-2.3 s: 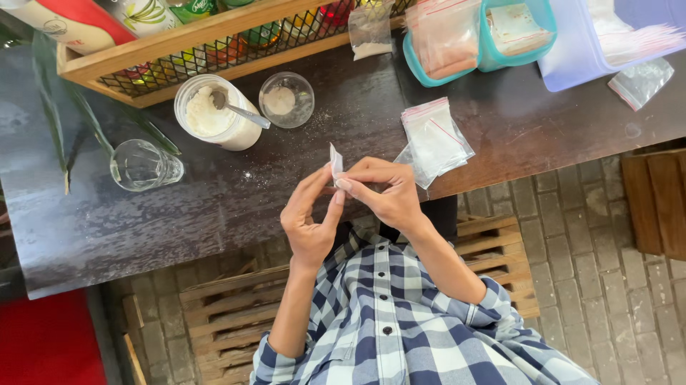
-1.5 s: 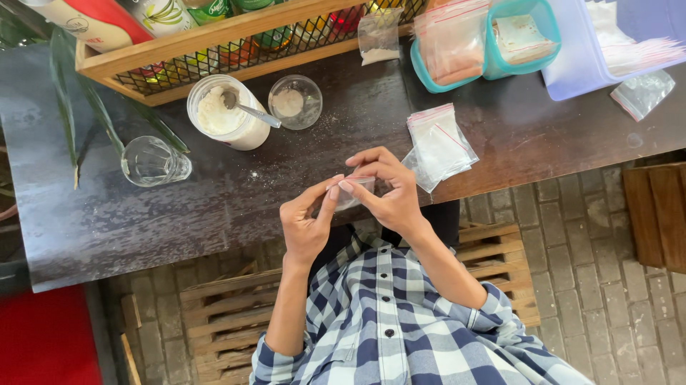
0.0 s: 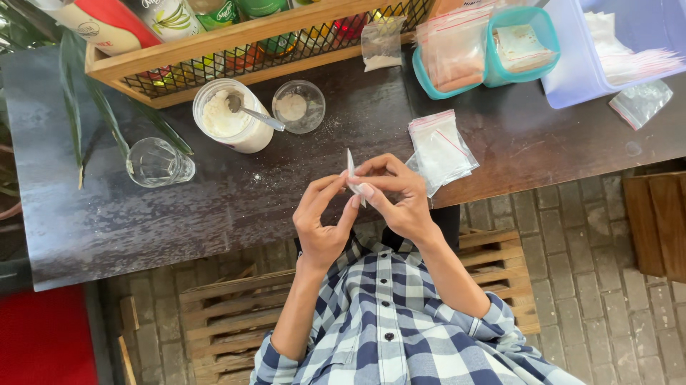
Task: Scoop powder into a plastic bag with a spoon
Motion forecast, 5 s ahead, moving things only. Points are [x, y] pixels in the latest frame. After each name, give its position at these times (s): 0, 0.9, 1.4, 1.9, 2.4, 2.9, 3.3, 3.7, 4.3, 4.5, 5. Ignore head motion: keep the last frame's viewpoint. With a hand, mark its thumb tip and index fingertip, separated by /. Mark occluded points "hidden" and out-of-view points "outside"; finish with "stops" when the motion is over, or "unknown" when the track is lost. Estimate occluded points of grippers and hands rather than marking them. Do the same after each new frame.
small zip bag of powder: [353, 175] [361, 195] [353, 194] [340, 202] [358, 203] [360, 198] [355, 200] [351, 196] [353, 178] [353, 176] [363, 194]
left hand: [358, 194]/[346, 173] [349, 197]/[345, 187] [339, 198]/[333, 188] [354, 201]/[348, 196] [341, 201]/[338, 197] [347, 200]/[344, 198] [339, 196]/[338, 195] [333, 195]/[333, 194] [361, 204]/[342, 175] [361, 202]/[342, 174] [344, 197]/[344, 189]
right hand: [360, 184]/[352, 179] [350, 196]/[354, 195] [364, 183]/[364, 185] [355, 193]/[356, 198] [367, 187]/[366, 190] [350, 195]/[351, 194] [349, 196]/[352, 197] [365, 183]/[364, 186] [359, 187]/[354, 183] [356, 188]/[349, 183] [353, 192]/[368, 153]

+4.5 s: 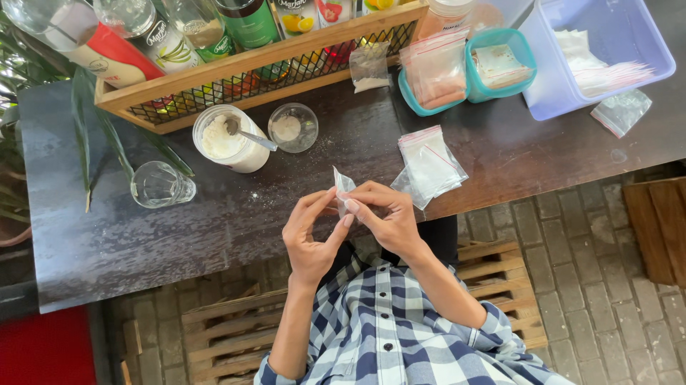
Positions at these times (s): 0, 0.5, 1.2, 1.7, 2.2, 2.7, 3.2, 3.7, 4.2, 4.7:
small zip bag of powder: [343, 189] [353, 207] [345, 221] [354, 195] [358, 224] [358, 220] [361, 234] [357, 203] [365, 188] [381, 113]
left hand: [351, 214]/[332, 188] [335, 210]/[335, 203] [323, 206]/[331, 199] [270, 207]/[281, 190] [374, 260]/[349, 209] [354, 243]/[356, 239] [350, 242]/[359, 240] [351, 213]/[351, 206] [360, 195]/[362, 190] [374, 127]/[376, 120]
right hand: [346, 201]/[339, 197] [343, 205]/[357, 168] [352, 207]/[350, 191] [359, 199]/[359, 190] [366, 198]/[358, 196] [374, 193]/[366, 192] [380, 193]/[371, 193] [383, 189]/[374, 187] [368, 188]/[364, 185] [386, 104]/[389, 105]

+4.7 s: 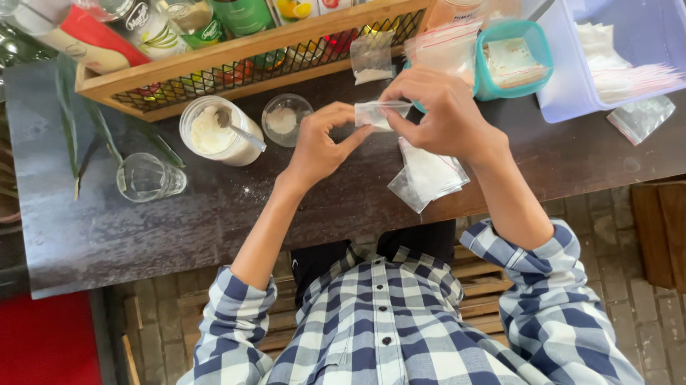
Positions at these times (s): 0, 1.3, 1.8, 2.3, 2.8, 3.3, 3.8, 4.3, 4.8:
small zip bag of powder: [378, 114] [371, 58] [368, 59] [373, 62] [371, 67] stops
left hand: [371, 128]/[373, 121] [360, 80]/[359, 72] [354, 79]/[349, 68] [384, 112]/[381, 85] [416, 235]/[406, 177] [375, 292]/[363, 218] [402, 299]/[387, 224] [410, 213]/[410, 190] [426, 200]/[407, 175]
right hand: [384, 106]/[387, 107] [383, 50]/[384, 50] [381, 44]/[378, 38] [393, 62]/[385, 42] [419, 215]/[412, 166] [424, 278]/[398, 215] [408, 261]/[385, 208] [461, 205]/[472, 183] [443, 189]/[462, 172]

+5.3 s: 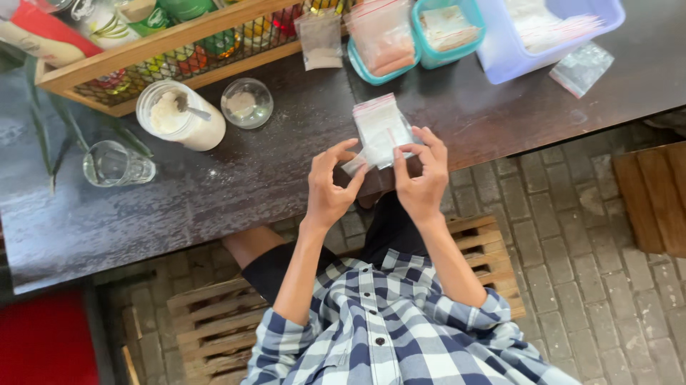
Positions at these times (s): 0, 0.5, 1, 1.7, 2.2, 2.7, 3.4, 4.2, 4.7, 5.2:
clear zip bag with red seal: [370, 158] [318, 149] [313, 161] [315, 161] [334, 173] [331, 175] [330, 175] [329, 174] [328, 174] [317, 180]
left hand: [365, 167]/[354, 140] [331, 164]/[315, 144] [317, 167]/[307, 163] [294, 159]/[288, 147] [317, 170]/[308, 154] [317, 167]/[311, 159] [317, 166]/[311, 158] [315, 166]/[310, 159] [319, 169]/[309, 157] [302, 171]/[302, 172]
right hand: [396, 149]/[402, 152] [346, 157]/[349, 156] [335, 164]/[337, 164] [343, 152]/[343, 150] [351, 149]/[351, 145] [344, 153]/[343, 144] [344, 154]/[343, 143] [342, 155]/[342, 143] [343, 154]/[343, 144] [337, 149]/[329, 150]

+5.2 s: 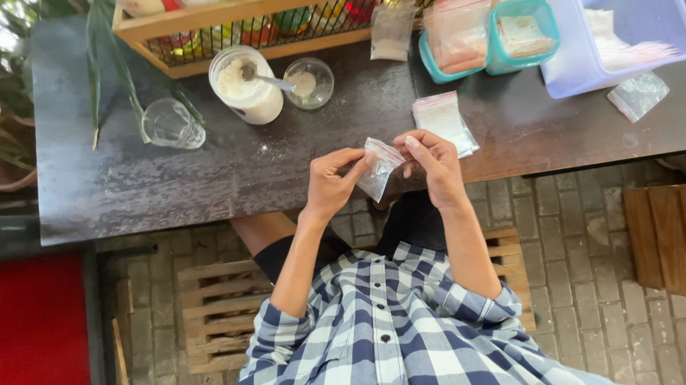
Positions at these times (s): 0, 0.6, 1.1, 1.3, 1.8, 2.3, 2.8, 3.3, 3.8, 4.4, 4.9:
clear zip bag with red seal: [378, 168] [308, 174] [288, 176] [288, 181] [297, 178] [303, 166] [291, 165] [233, 150] stops
metal spoon: [267, 78] [267, 78] [267, 78] [267, 78] [267, 78] [267, 78] [267, 78] [270, 73] [272, 61] [279, 67] [288, 60]
left hand: [374, 156]/[375, 157] [317, 175]/[298, 141] [305, 184]/[282, 148] [307, 189]/[281, 150] [319, 187]/[291, 147] [324, 173]/[302, 141] [310, 167]/[294, 142] [255, 141]/[224, 130] [260, 142]/[231, 128] stops
right hand: [408, 139]/[397, 139] [326, 164]/[318, 157] [303, 173]/[290, 159] [301, 172]/[288, 160] [298, 171]/[288, 139] [310, 158]/[294, 127] [302, 154]/[296, 126] [270, 78]/[267, 67] [277, 63]/[266, 60] [284, 57]/[277, 60] [298, 48]/[284, 53]

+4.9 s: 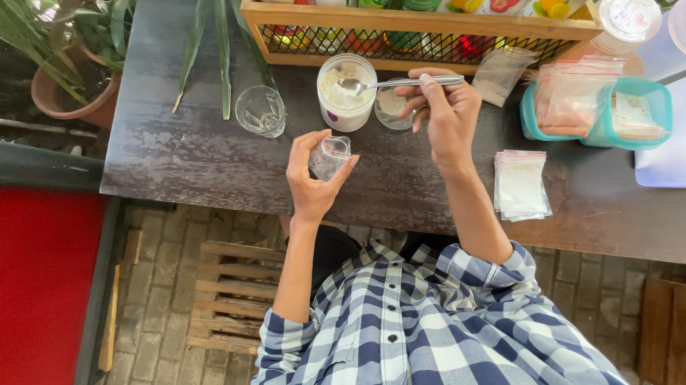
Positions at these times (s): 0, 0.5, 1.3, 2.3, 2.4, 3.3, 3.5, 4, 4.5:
metal spoon: [401, 82] [411, 81] [412, 122] [375, 153] [370, 157] [402, 101] [403, 75] [382, 89] [381, 94]
right hand: [424, 77]/[407, 78] [441, 75]/[423, 76] [436, 111]/[423, 110] [384, 155]/[371, 153] [379, 160]/[365, 159] [424, 97]/[409, 93] [423, 70]/[405, 69] [393, 84]/[380, 87] [394, 93]/[380, 95]

